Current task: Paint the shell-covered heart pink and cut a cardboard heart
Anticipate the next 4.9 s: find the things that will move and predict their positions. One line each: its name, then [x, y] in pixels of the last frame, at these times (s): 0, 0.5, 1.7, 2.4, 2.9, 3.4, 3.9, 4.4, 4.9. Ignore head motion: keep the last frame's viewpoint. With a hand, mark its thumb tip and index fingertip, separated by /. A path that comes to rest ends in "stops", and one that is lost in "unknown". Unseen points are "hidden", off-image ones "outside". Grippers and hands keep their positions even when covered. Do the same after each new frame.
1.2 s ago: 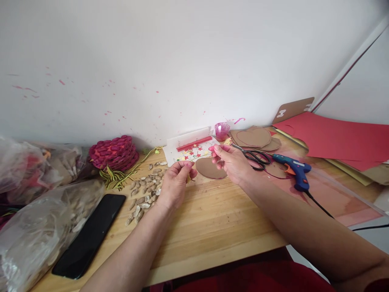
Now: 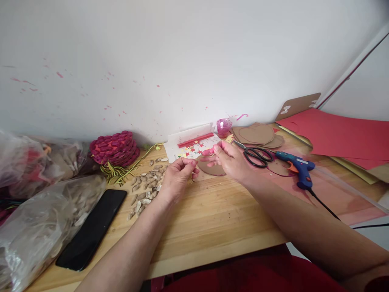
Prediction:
short yellow and brown yarn piece: [198, 158] [204, 160] [202, 164] [203, 164] [204, 165] [207, 167] [207, 168] [204, 165] [202, 162]
left hand: [199, 161]/[195, 164] [202, 165]/[200, 166] [205, 166]/[201, 165] [205, 169]/[201, 158] [205, 168]/[201, 158] [208, 171]/[205, 162] [209, 172]/[205, 163] [207, 169]/[200, 165] [206, 169]/[201, 163]
right hand: [212, 144]/[213, 152] [212, 142]/[215, 151] [203, 161]/[205, 161] [202, 164]/[203, 163] [201, 164]/[201, 163] [199, 166]/[202, 163] [199, 169]/[202, 165] [201, 163]/[204, 162] [202, 159]/[206, 160]

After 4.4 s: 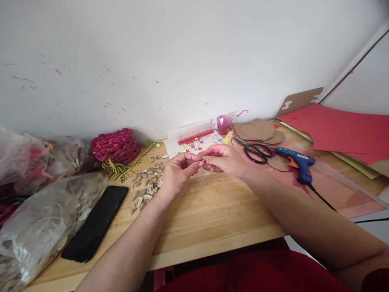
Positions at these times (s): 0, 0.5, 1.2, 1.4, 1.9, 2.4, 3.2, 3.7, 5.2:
left hand: [206, 165]/[200, 161] [206, 164]/[201, 159] [203, 162]/[199, 162] [202, 162]/[199, 163] [199, 161]/[198, 160] [207, 166]/[204, 162] [205, 165]/[201, 166] [206, 167]/[203, 168] [205, 164]/[200, 165]

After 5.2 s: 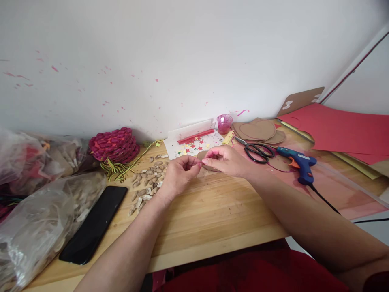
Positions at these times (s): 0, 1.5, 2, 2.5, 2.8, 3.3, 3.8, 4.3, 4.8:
left hand: [205, 164]/[201, 165] [200, 161]/[199, 159] [211, 167]/[206, 166] [209, 164]/[204, 167] [208, 163]/[203, 167] [208, 163]/[203, 167] [205, 165]/[202, 169] [198, 155]/[202, 156] [201, 156]/[203, 165]

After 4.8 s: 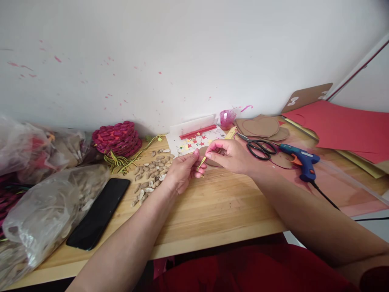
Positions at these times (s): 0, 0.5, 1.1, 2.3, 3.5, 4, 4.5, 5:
short yellow and brown yarn piece: [202, 162] [203, 166] [204, 164] [206, 162] [207, 158] [208, 154] [209, 152] [210, 156]
left hand: [203, 150]/[205, 160] [198, 146]/[199, 153] [207, 165]/[210, 159] [210, 160]/[208, 163] [207, 169]/[206, 156] [210, 160]/[204, 160] [206, 155]/[205, 165] [201, 156]/[199, 153]
right hand: [206, 155]/[207, 157] [207, 157]/[208, 159] [209, 154]/[210, 156] [210, 150]/[210, 152] [211, 146]/[212, 148] [213, 143]/[214, 144] [214, 140]/[216, 142] [210, 144]/[213, 146]

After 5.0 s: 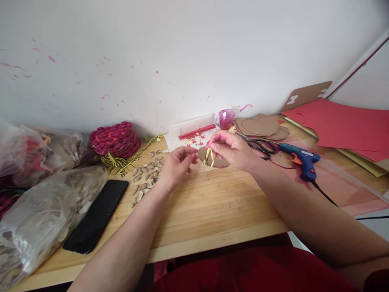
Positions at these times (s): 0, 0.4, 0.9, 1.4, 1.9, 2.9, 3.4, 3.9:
short yellow and brown yarn piece: [209, 157] [207, 161] [207, 165] [209, 162] [208, 158] [202, 167] [203, 165] [204, 157]
left hand: [200, 156]/[198, 153] [208, 160]/[205, 159] [208, 170]/[207, 166] [213, 178]/[209, 175] [203, 168]/[198, 172] [191, 144]/[195, 153] [197, 149]/[204, 149] [209, 156]/[208, 162]
right hand: [208, 144]/[212, 147] [207, 148]/[210, 150] [207, 151]/[208, 153] [208, 146]/[210, 148] [209, 145]/[212, 147] [204, 156]/[204, 158] [205, 155]/[206, 156] [207, 154]/[208, 157]

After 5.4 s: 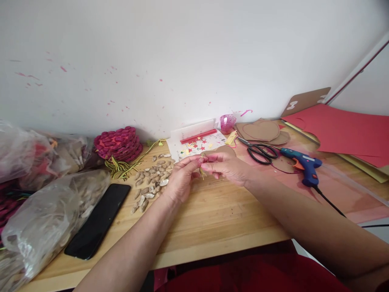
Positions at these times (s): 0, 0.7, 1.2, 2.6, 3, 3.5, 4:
short yellow and brown yarn piece: [202, 170] [199, 166] [202, 159] [203, 167] [206, 162] [208, 162] [208, 157]
left hand: [205, 158]/[204, 158] [199, 155]/[198, 155] [206, 160]/[205, 163] [207, 158]/[208, 164] [212, 162]/[209, 163] [215, 164]/[211, 166] [211, 162]/[208, 166]
right hand: [200, 165]/[202, 168] [197, 177]/[204, 181] [200, 160]/[198, 158] [202, 160]/[204, 162] [205, 155]/[208, 158] [205, 156]/[211, 159] [211, 144]/[212, 147]

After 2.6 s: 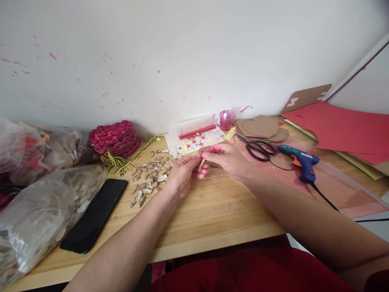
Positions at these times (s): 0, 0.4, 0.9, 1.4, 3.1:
short yellow and brown yarn piece: [202, 163] [204, 157] [207, 158] [207, 153] [203, 158]
left hand: [206, 153]/[207, 160] [210, 158]/[207, 159] [214, 159]/[210, 162] [209, 158]/[206, 161] [208, 160]/[206, 164]
right hand: [200, 155]/[202, 158] [203, 151]/[207, 154] [203, 152]/[210, 155] [210, 140]/[211, 143] [202, 151]/[205, 157]

